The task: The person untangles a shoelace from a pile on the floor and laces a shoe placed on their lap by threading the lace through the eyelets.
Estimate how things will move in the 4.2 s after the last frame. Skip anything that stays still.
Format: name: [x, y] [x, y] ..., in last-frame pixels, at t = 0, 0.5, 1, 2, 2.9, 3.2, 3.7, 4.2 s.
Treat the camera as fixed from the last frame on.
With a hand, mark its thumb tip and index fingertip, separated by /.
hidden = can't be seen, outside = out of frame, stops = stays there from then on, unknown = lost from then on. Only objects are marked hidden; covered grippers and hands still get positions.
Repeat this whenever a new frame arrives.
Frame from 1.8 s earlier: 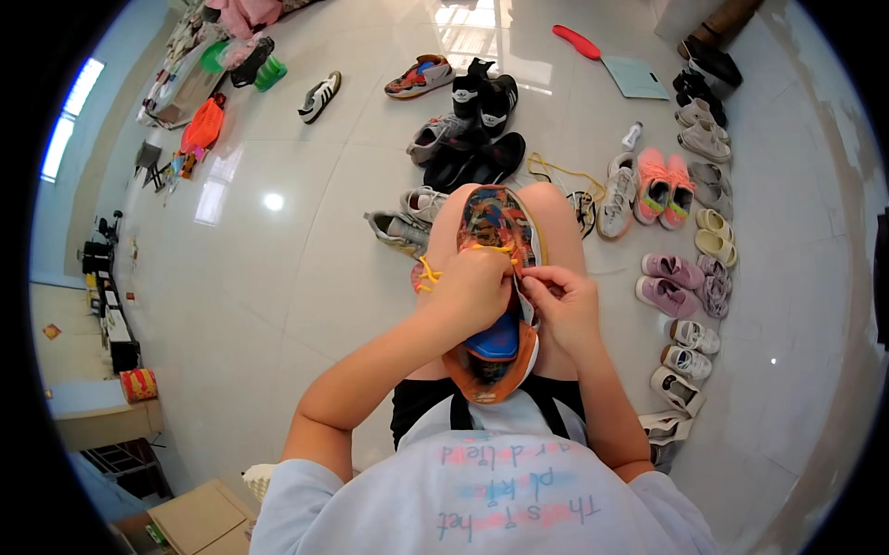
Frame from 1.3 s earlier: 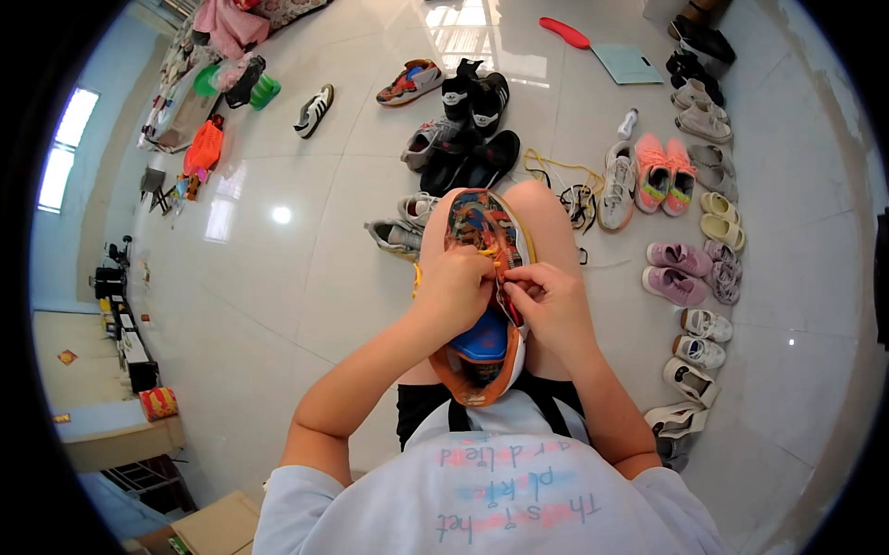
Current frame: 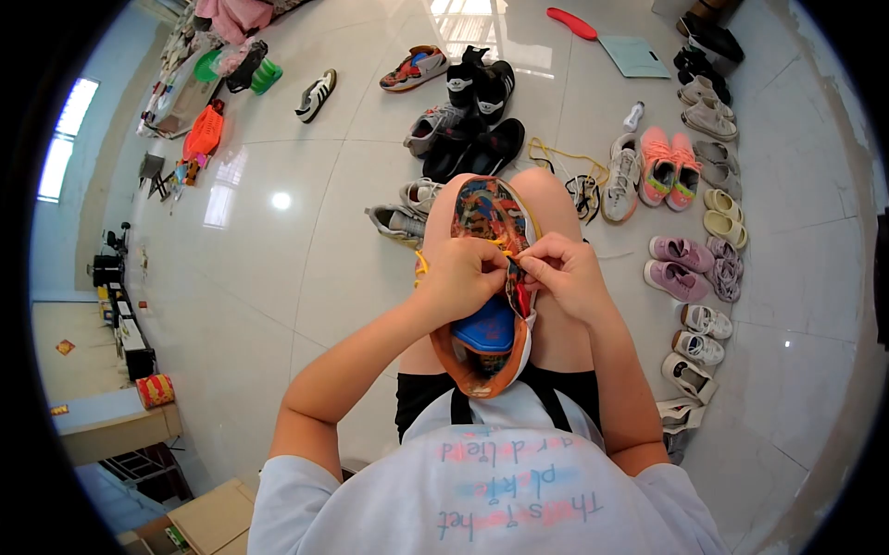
yellow shoelace: [503, 250] [492, 244] [492, 245] [421, 270] [483, 256] [495, 259] [483, 258] [503, 261]
left hand: [500, 273]/[501, 270] [506, 272]/[503, 271] [505, 273]/[500, 271] [512, 284]/[514, 259] [449, 283]/[429, 218] [441, 280]/[426, 226] [441, 280]/[451, 231] [443, 281]/[446, 235]
right hand: [524, 261]/[520, 262] [524, 269]/[522, 266] [516, 271]/[517, 265] [535, 265]/[534, 263] [527, 276]/[527, 263] [705, 238]/[699, 257] [518, 279]/[518, 255] [647, 246]/[645, 249]

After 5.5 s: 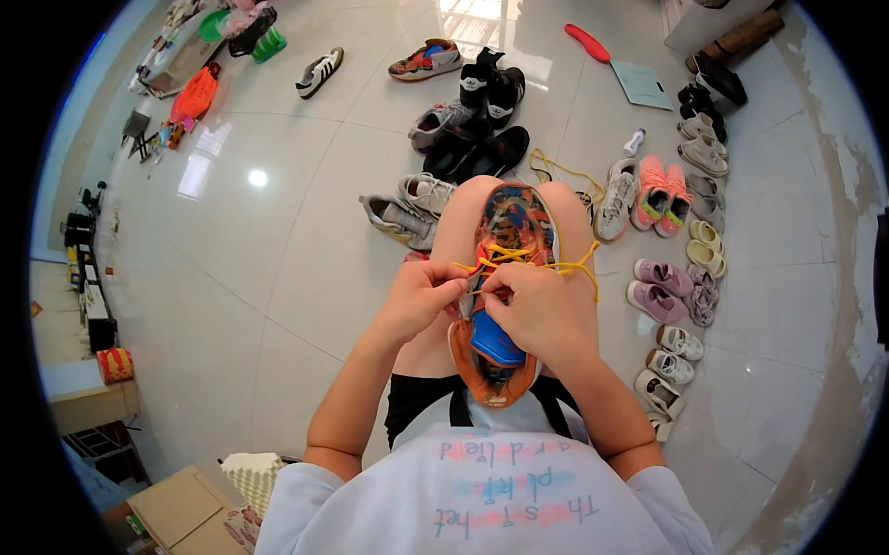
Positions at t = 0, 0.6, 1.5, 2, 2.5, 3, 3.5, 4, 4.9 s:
multicolored sneaker with blue tongue: [506, 294] [504, 294] [505, 295] [503, 295] [501, 296] [501, 296] [499, 296] [484, 296] [489, 290]
yellow shoelace: [514, 258] [513, 258] [514, 259] [513, 260] [512, 260] [512, 261] [508, 259] [493, 255] [493, 260]
left hand: [464, 279]/[472, 280] [464, 285]/[472, 278] [463, 284]/[472, 279] [448, 295]/[459, 284] [458, 300]/[466, 284] [456, 303]/[467, 287] [457, 299]/[461, 284] [427, 308]/[421, 286] [425, 308]/[414, 291]
right hand: [489, 297]/[494, 291] [485, 301]/[492, 296] [483, 295]/[490, 293] [473, 298]/[476, 298] [477, 299]/[482, 298] [476, 303]/[479, 298] [469, 303]/[470, 297] [475, 303]/[472, 281] [459, 309]/[458, 296]

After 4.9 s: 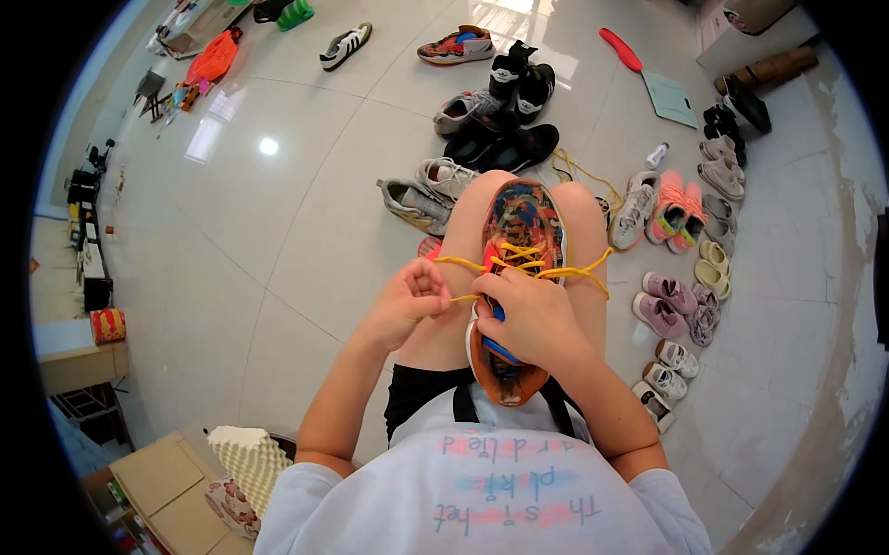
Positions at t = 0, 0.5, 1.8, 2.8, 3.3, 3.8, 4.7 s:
yellow shoelace: [522, 261] [523, 263] [522, 265] [552, 270] [547, 272] [544, 264] [538, 262]
left hand: [447, 303]/[438, 283] [473, 305]/[476, 279] [466, 289]/[464, 292] [541, 276]/[534, 268] [532, 275]/[527, 270] [532, 278]/[529, 271] [522, 265]/[519, 261]
right hand: [484, 308]/[484, 295] [487, 311]/[492, 297] [566, 282]/[572, 268] [596, 283]/[589, 285] [567, 276]/[566, 281] [559, 276]/[565, 285] [552, 278]/[557, 281]

